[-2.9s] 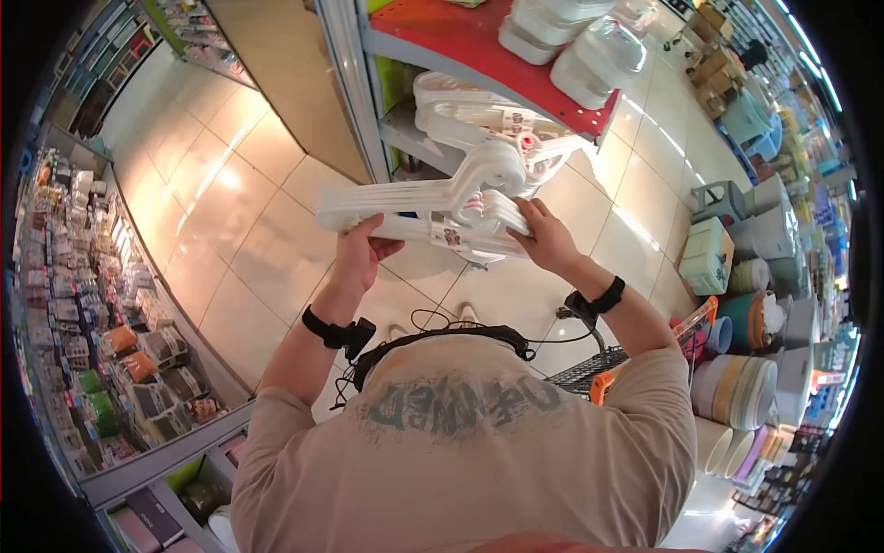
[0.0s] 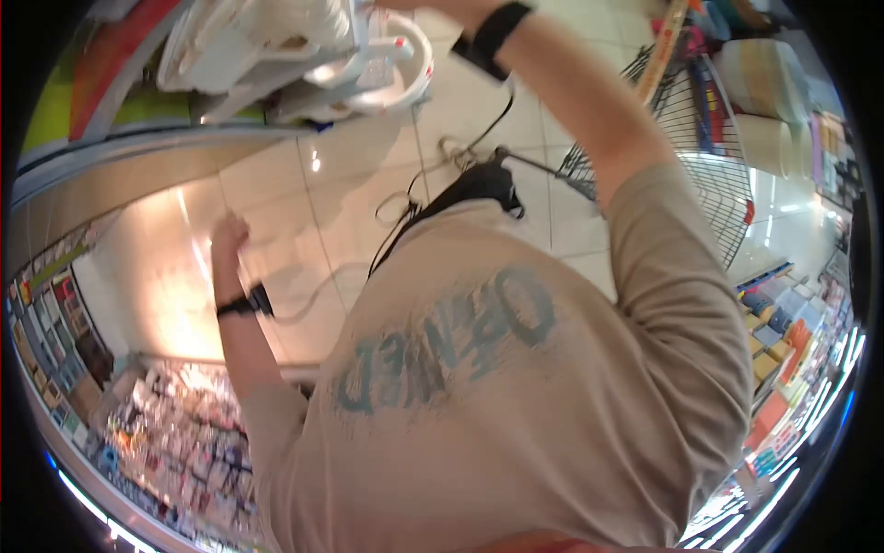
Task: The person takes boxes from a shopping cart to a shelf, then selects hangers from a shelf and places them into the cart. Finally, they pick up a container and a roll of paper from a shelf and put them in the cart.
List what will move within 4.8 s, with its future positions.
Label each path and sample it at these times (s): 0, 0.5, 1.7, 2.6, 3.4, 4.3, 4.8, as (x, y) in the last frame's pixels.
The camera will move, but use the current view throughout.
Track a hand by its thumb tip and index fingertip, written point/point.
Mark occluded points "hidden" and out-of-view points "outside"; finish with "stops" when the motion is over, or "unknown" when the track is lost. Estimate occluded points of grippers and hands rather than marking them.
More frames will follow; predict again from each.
shopping cart with orange handle: (680, 152) (680, 152) (680, 152) (691, 196) (687, 243) (747, 260) (749, 257)
left hand: (236, 224)/(242, 223) (327, 322)/(321, 320) (596, 137)/(572, 115) (630, 299)/(643, 255) (668, 290)/(685, 279) (727, 258)/(745, 245) (479, 147)/(472, 153)
right hand: (360, 26)/(361, 4) (491, 237)/(491, 210) (603, 339)/(599, 319) (668, 332)/(674, 321) (646, 364)/(648, 376) (726, 345)/(721, 356) (753, 327)/(752, 338)

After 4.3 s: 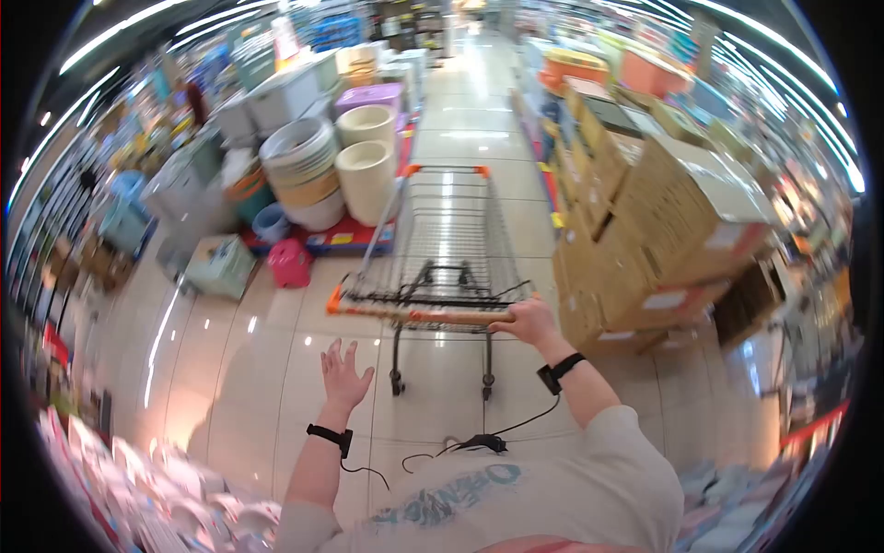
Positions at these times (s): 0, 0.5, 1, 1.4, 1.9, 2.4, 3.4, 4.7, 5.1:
shopping cart with orange handle: (442, 249) (450, 227) (501, 206) (501, 206) (501, 206) hidden hidden hidden hidden
left hand: (369, 375)/(352, 350) (313, 535)/(320, 538) (261, 509)/(269, 513) (193, 430)/(195, 436) (196, 439)/(199, 438) (180, 440)/(185, 445) (151, 412)/(154, 416) (105, 441)/(105, 437) (110, 473)/(111, 471)
right hand: (493, 330)/(517, 323) (490, 252)/(509, 243) (427, 266)/(433, 265) (340, 344)/(355, 347) (235, 272)/(243, 269) (196, 300)/(204, 297) (129, 311)/(132, 309) (77, 387)/(79, 385) (71, 409)/(73, 407)

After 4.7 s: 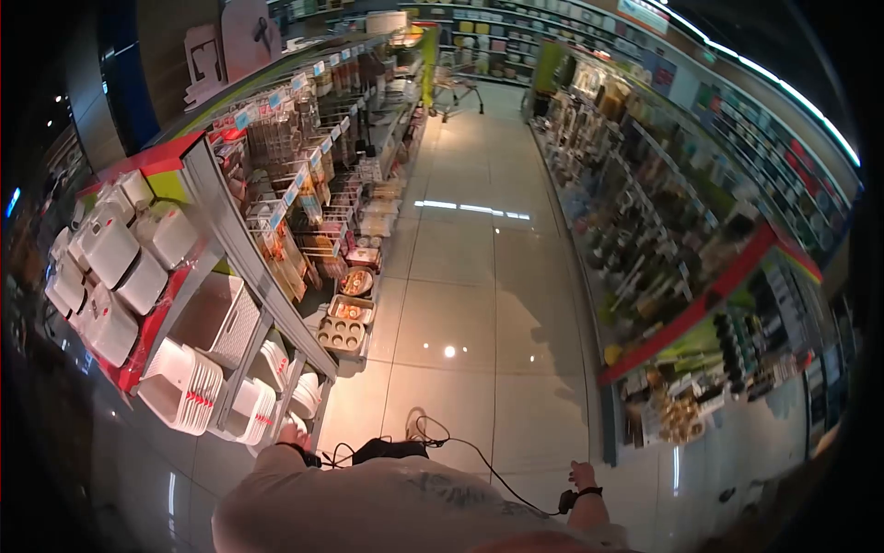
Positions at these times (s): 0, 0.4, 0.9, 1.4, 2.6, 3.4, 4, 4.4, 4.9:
left hand: (297, 422)/(301, 429) (351, 353)/(355, 359) (408, 255)/(408, 260) (402, 241)/(407, 244) (444, 152)/(446, 154) (436, 122)/(439, 124) (447, 126)/(449, 128) (440, 105)/(442, 107) (426, 87)/(426, 90)
right hand: (571, 463)/(569, 472) (590, 388)/(588, 395) (595, 338)/(592, 343) (582, 218)/(583, 222) (571, 168)/(572, 172) (541, 121)/(540, 125) (532, 116)/(533, 119) (518, 104)/(520, 108) (522, 98)/(524, 100)

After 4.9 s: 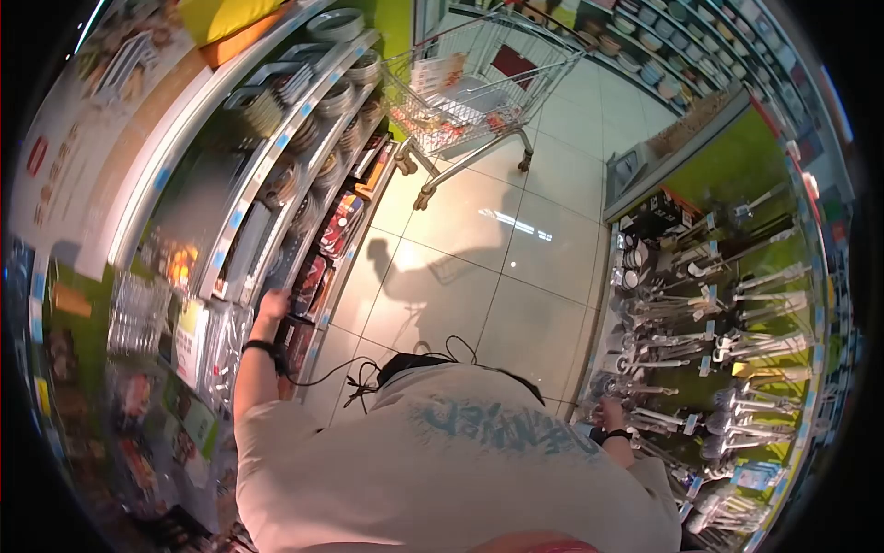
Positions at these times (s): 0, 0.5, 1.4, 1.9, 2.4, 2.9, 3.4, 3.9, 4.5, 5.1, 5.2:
shopping cart with red handle: (467, 91) (467, 91) (474, 88) (480, 89) (485, 103) (490, 117) (483, 133) (485, 150) (468, 172) (470, 212) (470, 212)
left hand: (287, 291)/(287, 299) (428, 176)/(417, 168) (452, 115)/(436, 95) (456, 117)/(441, 112) (479, 147)/(462, 138) (503, 173)/(488, 167) (517, 208)/(496, 204) (530, 249)/(503, 245) (524, 302)/(493, 307) (597, 328)/(575, 342) (600, 341)/(580, 355)
right hand: (600, 398)/(599, 401) (591, 353)/(586, 362) (643, 207)/(642, 212) (636, 186)/(635, 192) (595, 116)/(595, 119) (568, 94)/(566, 82) (556, 126)/(553, 111) (565, 149)/(561, 132) (565, 187)/(555, 164) (569, 204)/(548, 181) (567, 202)/(549, 180)

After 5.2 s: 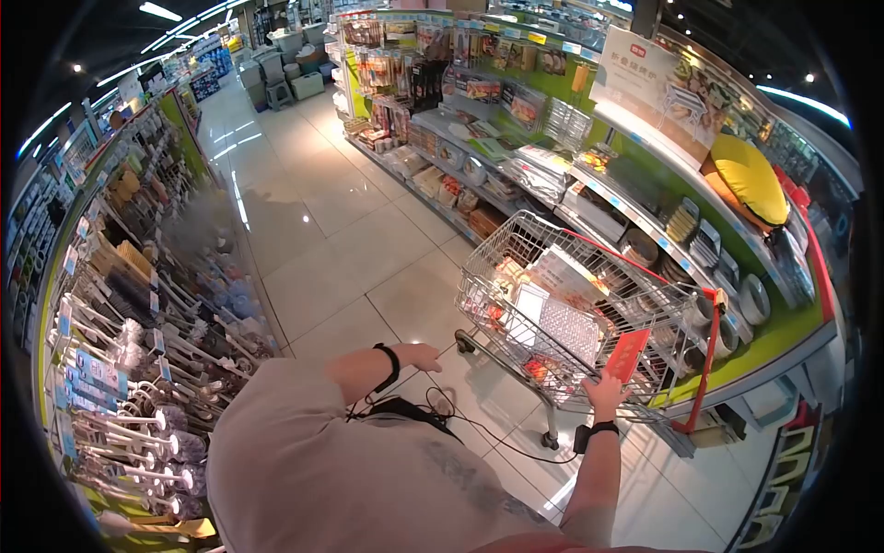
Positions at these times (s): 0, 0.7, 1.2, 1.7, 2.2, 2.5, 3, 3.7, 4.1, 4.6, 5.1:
shopping cart with red handle: (583, 325) (529, 291) (480, 258) (452, 230) (441, 209) (444, 198) (419, 171) (404, 151) (415, 152) (415, 144) (396, 127)
left hand: (440, 373)/(433, 360) (342, 344)/(337, 340) (301, 308)/(298, 309) (286, 290)/(283, 293) (331, 199)/(332, 191) (364, 185)/(375, 168) (359, 172)/(374, 158) (349, 147)/(362, 136) (363, 137)/(366, 136) (360, 138)/(365, 143) (362, 132)/(373, 120)
right hand: (581, 381)/(602, 373) (525, 342)/(544, 343) (475, 309)/(496, 312) (433, 269)/(452, 279) (405, 229)/(418, 244) (406, 220)/(416, 231) (395, 202)/(405, 215) (373, 167)/(385, 184) (380, 169)/(386, 183) (386, 172)/(386, 184) (382, 91)/(384, 92)

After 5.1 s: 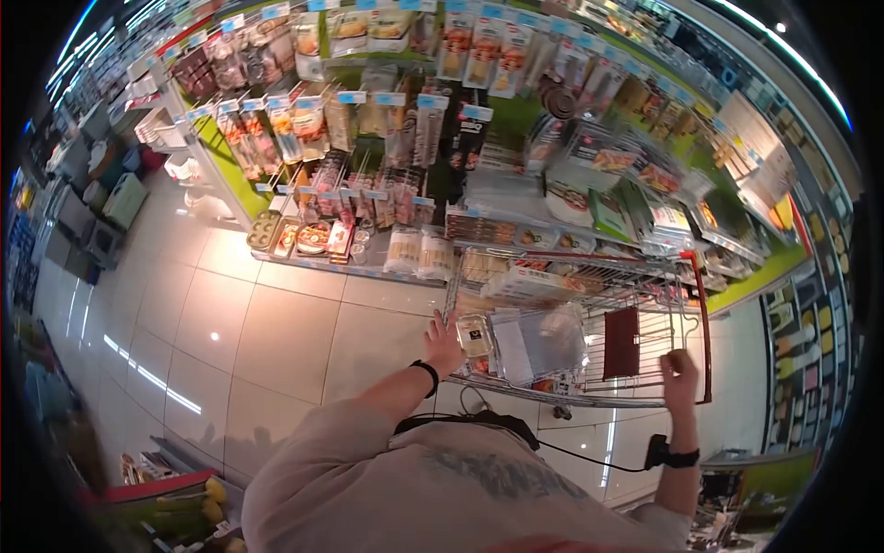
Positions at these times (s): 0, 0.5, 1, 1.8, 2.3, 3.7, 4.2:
shopping cart with red handle: (569, 329) (569, 325) (570, 324) (570, 314) (560, 315) (589, 333) (581, 316)
long white box of baking foil: (536, 283) (536, 283) (534, 287) (532, 302) (519, 298) (503, 199) (496, 193)
left hand: (460, 350)/(448, 313) (451, 349)/(442, 319) (447, 340)/(437, 322) (453, 340)/(440, 323) (467, 349)/(443, 320) (477, 213)/(473, 192) (481, 199)/(475, 185)
right hand: (663, 358)/(667, 359) (621, 278)/(625, 263) (565, 301)/(571, 276) (559, 304)/(559, 284) (558, 296)/(555, 277) (542, 378)/(555, 387) (570, 389)/(581, 389)

